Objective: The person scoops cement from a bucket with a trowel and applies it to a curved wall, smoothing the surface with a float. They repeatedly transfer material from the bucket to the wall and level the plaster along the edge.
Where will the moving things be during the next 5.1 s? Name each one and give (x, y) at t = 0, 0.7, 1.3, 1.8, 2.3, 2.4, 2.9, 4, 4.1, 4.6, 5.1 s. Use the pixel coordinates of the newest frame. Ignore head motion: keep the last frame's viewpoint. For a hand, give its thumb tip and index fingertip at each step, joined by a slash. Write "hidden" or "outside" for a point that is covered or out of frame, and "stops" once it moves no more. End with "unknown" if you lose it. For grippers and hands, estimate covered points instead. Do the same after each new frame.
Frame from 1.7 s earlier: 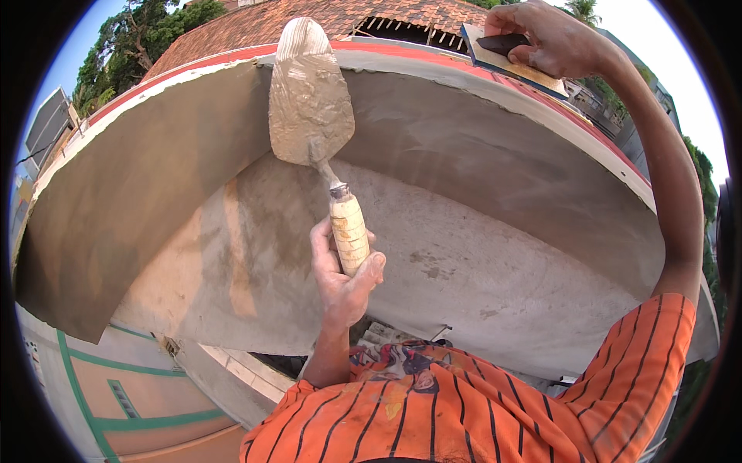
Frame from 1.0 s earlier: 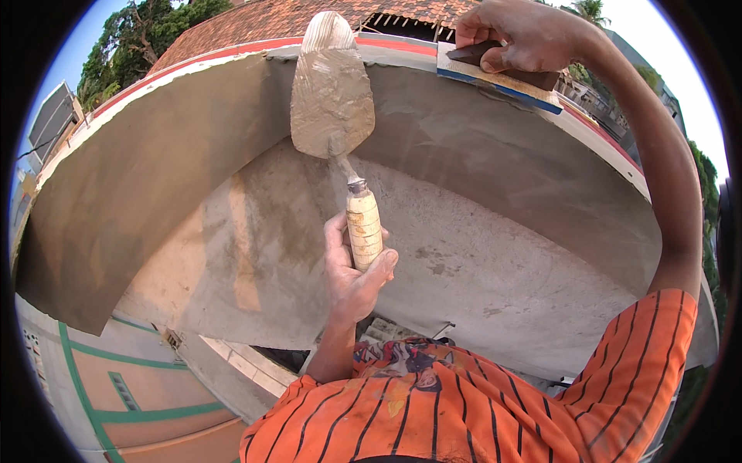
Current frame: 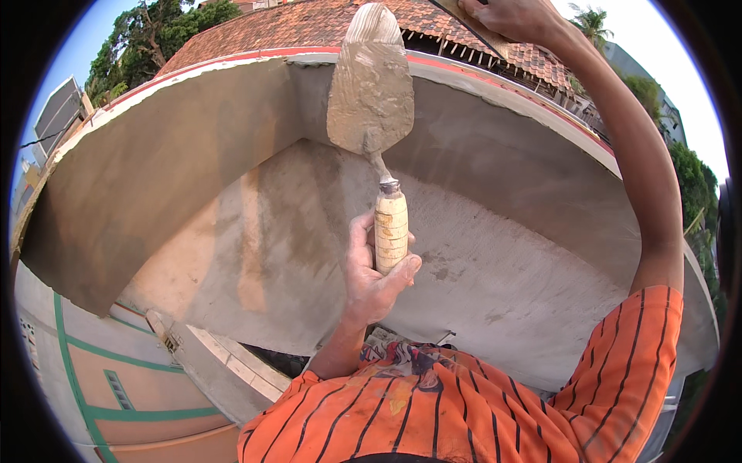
steel trowel with pale wooden handle: (374, 141) (483, 109) (354, 117) (352, 121) (484, 98) (542, 98) (509, 89) (454, 94) (450, 94) (447, 100) (499, 103)
wooden float with blue base and dark handle: (470, 21) (526, 74) (560, 119) (544, 110) (584, 55) (586, 70) (693, 126) (613, 138) (609, 141) (558, 94) (588, 71)
left hand: (418, 255)/(386, 204) (488, 244)/(466, 179) (401, 222)/(370, 176) (399, 227)/(368, 184) (501, 223)/(479, 164) (549, 226)/(531, 161) (525, 228)/(506, 159) (481, 227)/(451, 163) (478, 226)/(447, 163) (477, 239)/(447, 176) (511, 237)/(493, 170)
right hand: (473, 4)/outside (601, 17)/outside (563, 110)/(549, 92) (547, 98)/(534, 86) (583, 55)/(595, 25) (600, 83)/(611, 64) unknown

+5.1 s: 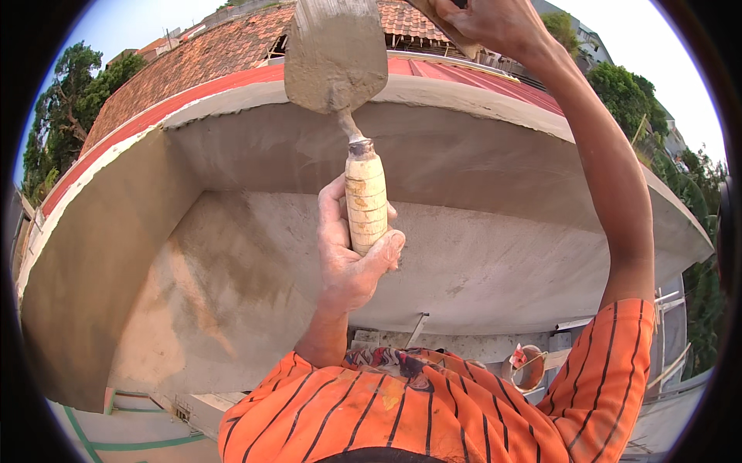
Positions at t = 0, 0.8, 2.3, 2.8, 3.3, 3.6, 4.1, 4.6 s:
steel trowel with pale wooden handle: (341, 100) (446, 86) (363, 89) (506, 117) (588, 181) (612, 219) (563, 309) (562, 315)
wooden float with blue base and dark handle: (446, 21) (632, 65) (598, 133) (643, 100) (682, 205) (667, 198) (646, 135) (604, 136)
left hand: (397, 231)/(358, 170) (472, 229)/(444, 155) (420, 228)/(376, 161) (462, 243)/(484, 186) (512, 206)/(556, 235) (533, 231)/(564, 266) (506, 306)/(515, 324) (510, 314)/(514, 331)
right hand: outside (616, 32)/(613, 2) (594, 123)/(584, 112) (651, 96)/(654, 79) (664, 209)/(691, 208) (645, 195)/(678, 205) (654, 146)/(648, 119) (615, 140)/(606, 121)

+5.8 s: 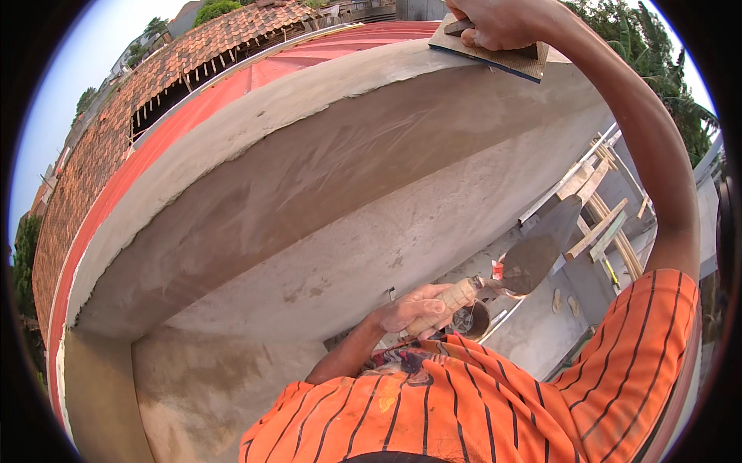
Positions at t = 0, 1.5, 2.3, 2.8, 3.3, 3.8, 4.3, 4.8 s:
steel trowel with pale wooden handle: (512, 275) (512, 272) (499, 255) (463, 260) (478, 261) (488, 268) (478, 271) (490, 268)
wooden float with blue base and dark handle: (489, 49) (536, 43) (617, 112) (563, 85) (547, 59) (468, 53) (543, 32) (554, 57)
left hand: (442, 305)/(470, 302) (444, 302)/(468, 298) (435, 279)/(473, 292) (413, 288)/(448, 295) (420, 293)/(453, 299) (428, 299)/(458, 303) (420, 304)/(451, 304) (433, 294)/(462, 297)
right hand: (479, 35)/(487, 29) (527, 42)/(521, 33) (617, 117)/(634, 107) (565, 87)/(576, 77) (544, 51)/(546, 29) (479, 40)/(484, 38) (538, 27)/(531, 23) (542, 48)/(537, 35)

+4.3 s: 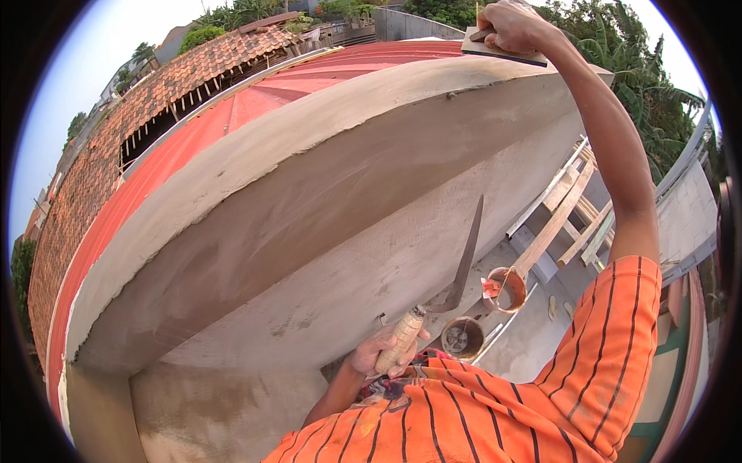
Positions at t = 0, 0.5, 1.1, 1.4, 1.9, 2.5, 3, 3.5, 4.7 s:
steel trowel with pale wooden handle: (450, 301) (463, 296) (468, 290) (471, 270) (484, 250) (446, 274) (487, 265) (503, 232) (540, 200)
wooden float with blue base and dark handle: (503, 45) (518, 70) (514, 71) (545, 76) (529, 239) (566, 69) (537, 62) (608, 126) (561, 185)
left hand: (392, 337)/(426, 334) (405, 327)/(437, 326) (414, 322)/(444, 321) (414, 302)/(451, 321) (413, 283)/(444, 314) (398, 296)/(425, 311) (438, 286)/(463, 302) (453, 260)/(479, 282) (535, 264)/(523, 233)
right hand: (497, 41)/(490, 37) (505, 62)/(499, 49) (512, 56)/(514, 53) (566, 58)/(573, 42) (519, 237)/(551, 234) (561, 64)/(555, 57) (532, 55)/(537, 51) (600, 139)/(613, 121) (557, 199)/(569, 188)

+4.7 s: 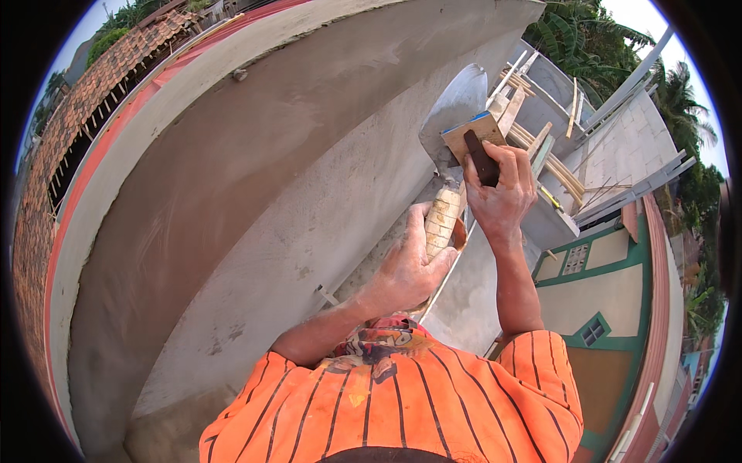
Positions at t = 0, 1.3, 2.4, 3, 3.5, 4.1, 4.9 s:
steel trowel with pale wooden handle: (448, 164) (416, 205) (417, 209) (395, 233) (394, 280) (410, 293) (401, 287)
wooden float with blue base and dark handle: (475, 141) outside outside (545, 131) (430, 347) (419, 356) (415, 351)
left hand: (448, 252)/(429, 210) (416, 272)/(406, 249) (409, 272)/(403, 252) (391, 281)/(386, 266) (393, 293)/(388, 292) (405, 299)/(399, 294) (445, 229)/(444, 224)
right hand: (473, 159)/(488, 146) outside outside (549, 86)/(537, 74) (438, 345)/(431, 342) (424, 361)/(419, 355) (421, 354)/(417, 349)

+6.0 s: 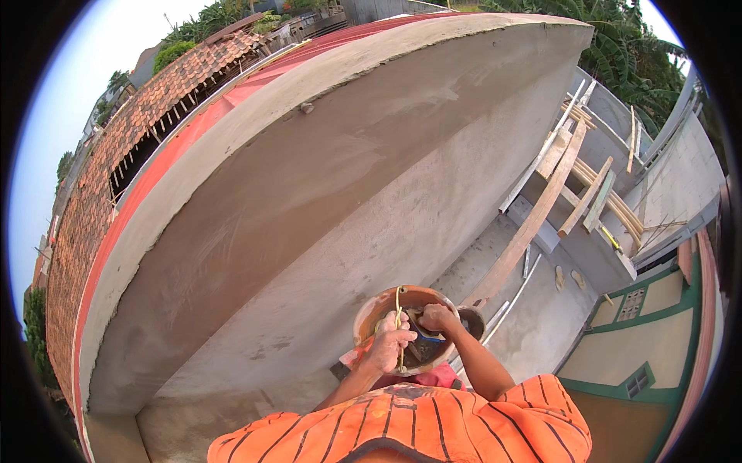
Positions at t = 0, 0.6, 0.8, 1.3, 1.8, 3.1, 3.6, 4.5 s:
wooden float with blue base and dark handle: (427, 329) (399, 323) (392, 325) (538, 68) (506, 28) (491, 33) (376, 164) (330, 193)
orange bucket with cord handle: (403, 329) (357, 350) (357, 355) (376, 342) (380, 335) (381, 332) (378, 334) (367, 342)
left hand: (414, 337)/(408, 319) (369, 347)/(362, 329) (362, 347)/(353, 332) (347, 358)/(341, 334) (350, 358)/(344, 337) (356, 354)/(351, 337) (358, 351)/(353, 335) (352, 352)/(344, 338)
right hand: (420, 323)/(423, 315) (398, 333)/(404, 317) (397, 324)/(405, 306) (535, 72)/(551, 63) (507, 32)/(521, 19) (484, 32)/(505, 18) (386, 166)/(383, 144) (348, 204)/(341, 179)

